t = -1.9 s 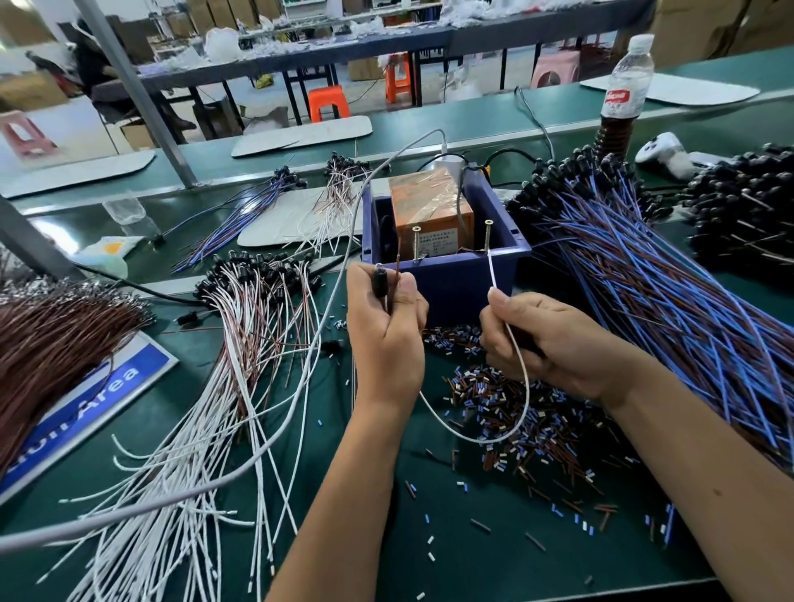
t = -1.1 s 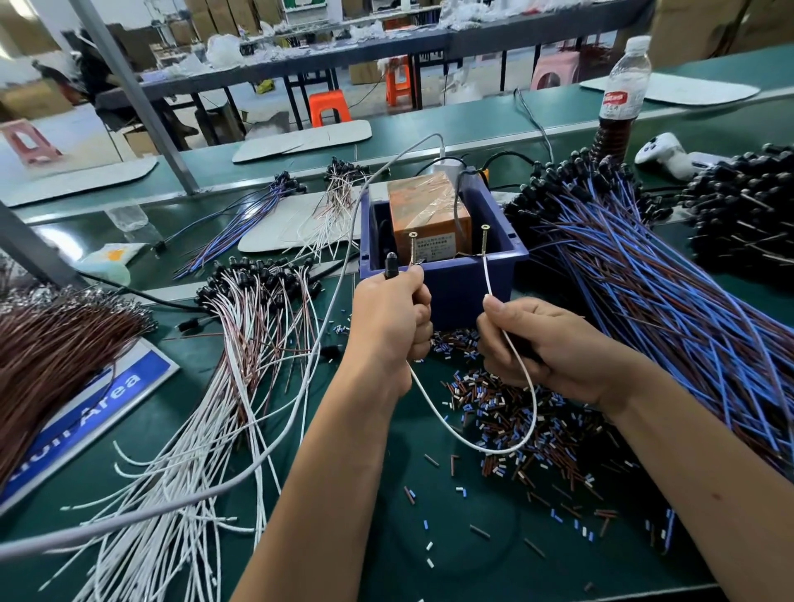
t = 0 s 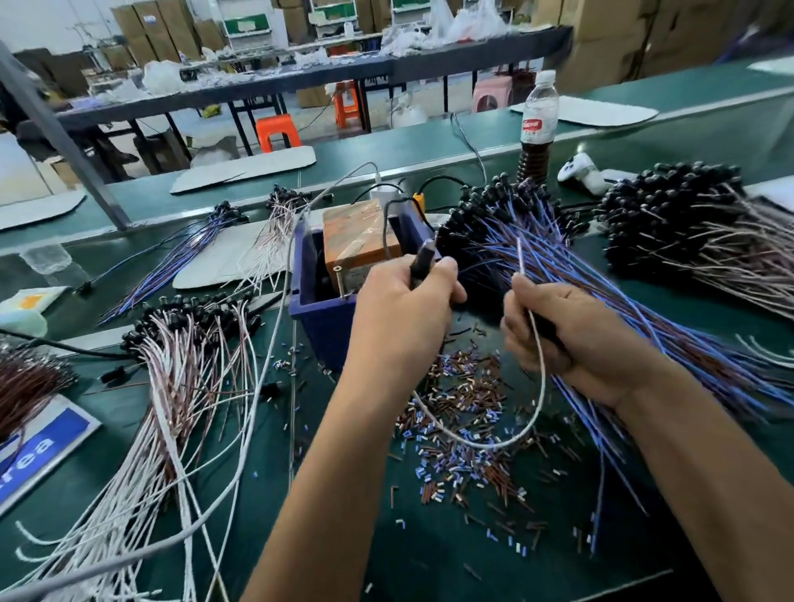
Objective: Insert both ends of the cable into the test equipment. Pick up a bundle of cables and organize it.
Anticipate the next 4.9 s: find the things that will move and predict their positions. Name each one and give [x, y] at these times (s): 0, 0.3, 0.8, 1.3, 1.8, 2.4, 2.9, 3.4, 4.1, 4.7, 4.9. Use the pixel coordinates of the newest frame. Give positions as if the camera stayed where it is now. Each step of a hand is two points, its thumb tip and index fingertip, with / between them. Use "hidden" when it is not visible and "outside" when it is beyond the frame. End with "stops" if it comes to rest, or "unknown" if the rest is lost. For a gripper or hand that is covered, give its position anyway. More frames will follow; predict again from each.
white and brown cable with black lamp socket: [449, 434] [734, 311] outside outside outside hidden hidden hidden hidden hidden hidden
white and brown cable with black lamp socket: hidden hidden hidden hidden hidden hidden hidden [227, 354] [254, 398] [297, 347] [328, 358]
left hand: [446, 257]/[462, 301] [685, 146]/[669, 212] outside outside outside outside [404, 425]/[399, 449] [187, 338]/[191, 342] [232, 341]/[239, 352] [212, 276]/[222, 267] [260, 272]/[271, 299]
right hand: [511, 281]/[524, 338] outside outside outside outside outside [419, 315]/[420, 323] [254, 367]/[242, 352] [246, 419]/[238, 426] [309, 358]/[308, 364] [353, 356]/[355, 360]

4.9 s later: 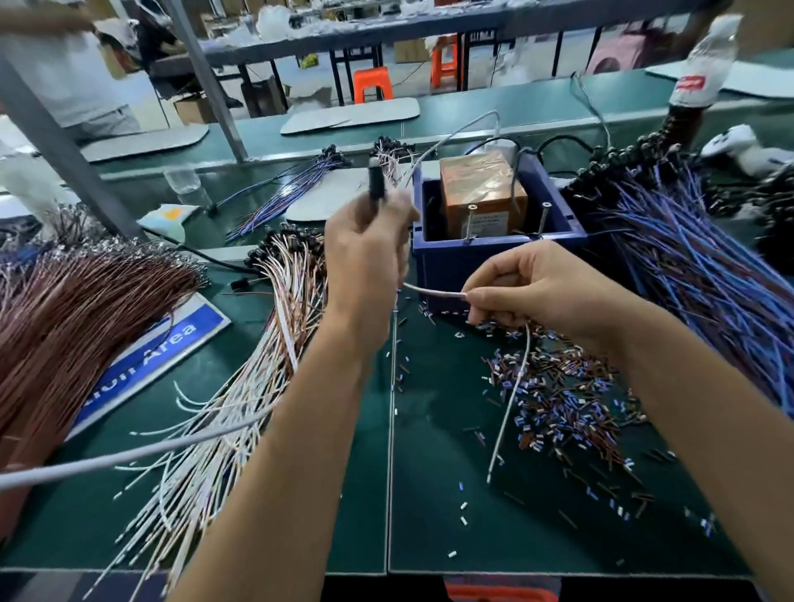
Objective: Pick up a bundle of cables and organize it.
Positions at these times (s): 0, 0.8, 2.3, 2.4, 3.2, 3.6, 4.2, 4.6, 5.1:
white and brown cable with black lamp socket: [447, 294] [530, 298] [541, 323] [543, 323] [512, 301] [504, 315] [466, 410] [471, 409] [490, 372]
left hand: [401, 199]/[408, 226] [494, 305]/[497, 301] [512, 311]/[504, 329] [513, 311]/[503, 329] [495, 283]/[492, 298] [477, 272]/[474, 289] [479, 274]/[485, 284] [490, 281]/[484, 296] [459, 272]/[490, 252]
right hand: [468, 298]/[467, 302] [533, 296]/[536, 305] [539, 294]/[531, 302] [537, 296]/[535, 305] [642, 253]/[606, 253] [635, 256]/[599, 243] [569, 341]/[577, 396] [576, 332]/[591, 387] [604, 282]/[595, 330]

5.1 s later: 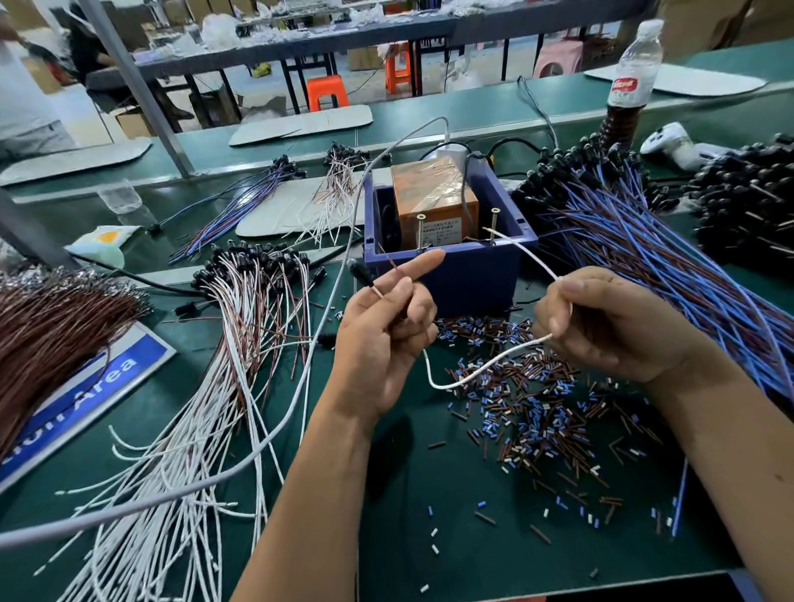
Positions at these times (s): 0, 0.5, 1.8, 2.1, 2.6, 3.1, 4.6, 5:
white and brown cable with black lamp socket: [452, 386] [456, 348] [465, 324] [466, 325] [470, 328] [471, 329] outside outside
left hand: [414, 283]/[443, 260] [400, 268]/[405, 282] [423, 267]/[416, 275] [423, 267]/[414, 276] [426, 270]/[410, 283] [425, 269]/[410, 284] outside outside
right hand: [556, 285]/[552, 334] [570, 266]/[567, 307] [566, 270]/[561, 313] [567, 270]/[561, 317] [568, 270]/[564, 313] [567, 269]/[562, 312] outside outside

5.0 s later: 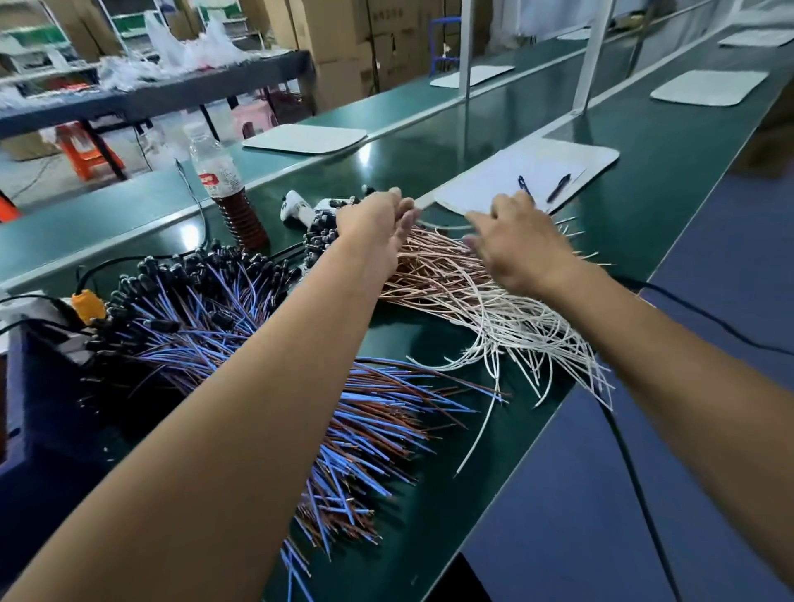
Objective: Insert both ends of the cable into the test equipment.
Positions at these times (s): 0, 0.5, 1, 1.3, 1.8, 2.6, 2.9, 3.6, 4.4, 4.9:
left hand: [401, 202]/[405, 207] [376, 274]/[396, 270] outside outside outside outside outside outside outside outside
right hand: [463, 232]/[479, 219] [410, 265]/[434, 228] outside outside outside outside outside outside [13, 572]/[17, 572] [33, 571]/[8, 543]

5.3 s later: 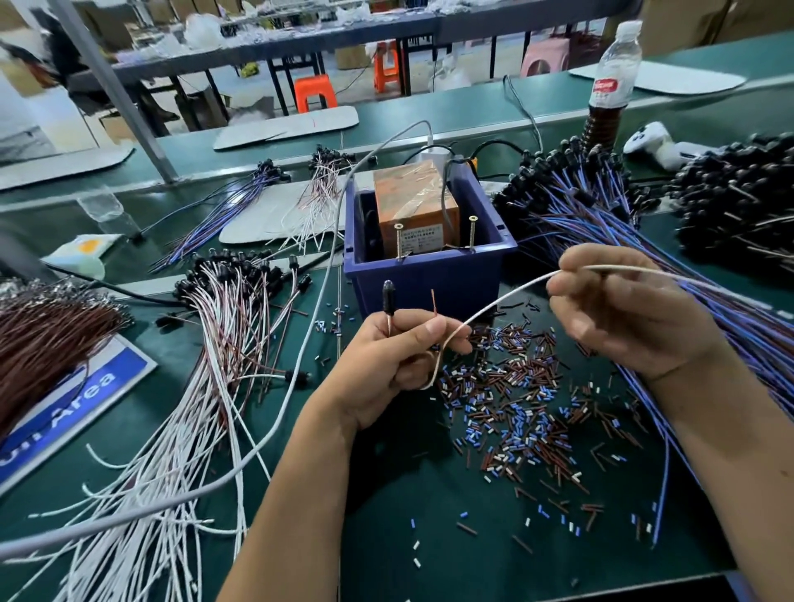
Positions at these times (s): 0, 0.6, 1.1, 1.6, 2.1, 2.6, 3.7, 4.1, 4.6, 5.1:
white and brown cable with black lamp socket: [462, 326] [469, 362] [473, 348] [451, 314] [441, 313] [432, 314] [442, 291] [444, 312] stops
left hand: [442, 325]/[466, 331] [441, 307]/[460, 304] [433, 296]/[451, 297] [408, 279]/[426, 276] [401, 271]/[403, 295] [392, 268]/[401, 282] [385, 282]/[388, 278] [378, 279]/[388, 273] [381, 279]/[390, 271] [382, 279]/[393, 269]
right hand: [601, 273]/[558, 261] [502, 356]/[541, 406] [509, 366]/[550, 418] [516, 281]/[512, 331] [498, 293]/[493, 343] [497, 296]/[491, 346] [540, 249]/[520, 245] [512, 272]/[509, 314] [491, 285]/[491, 325] [505, 273]/[486, 290]

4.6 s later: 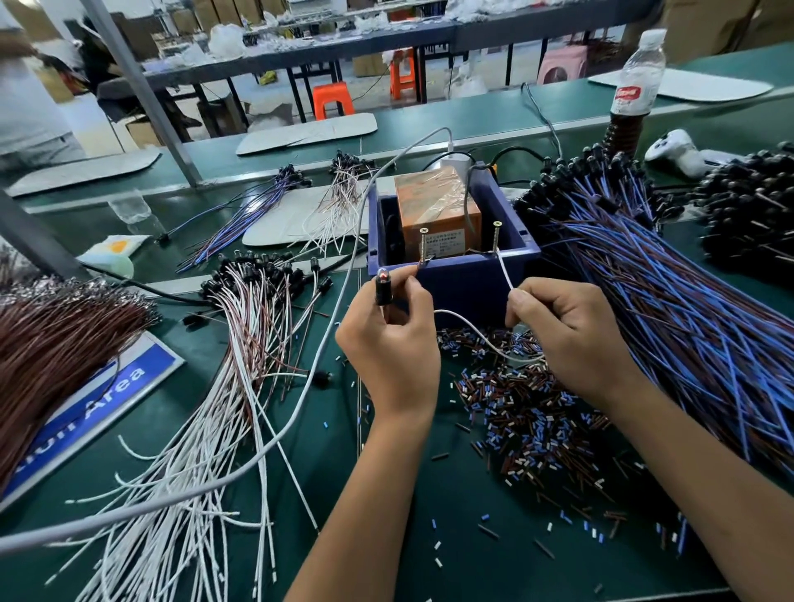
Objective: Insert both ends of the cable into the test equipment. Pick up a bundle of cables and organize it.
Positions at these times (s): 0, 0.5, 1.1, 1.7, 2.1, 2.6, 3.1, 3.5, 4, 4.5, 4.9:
white and brown cable with black lamp socket: [466, 320] [466, 321] [465, 319] [464, 318] [463, 319] [770, 276] outside outside hidden hidden hidden
left hand: [404, 282]/[414, 274] [405, 282]/[417, 272] [405, 282]/[417, 271] [404, 279]/[412, 268] [396, 280]/[406, 271] [692, 167]/[706, 173] outside outside outside [632, 240]/[646, 274] [327, 345]/[332, 356]
right hand: [513, 290]/[513, 329] [528, 278]/[508, 295] [527, 279]/[505, 293] [521, 285]/[500, 294] [521, 282]/[501, 294] outside outside outside outside [631, 276]/[632, 283] [345, 373]/[363, 375]

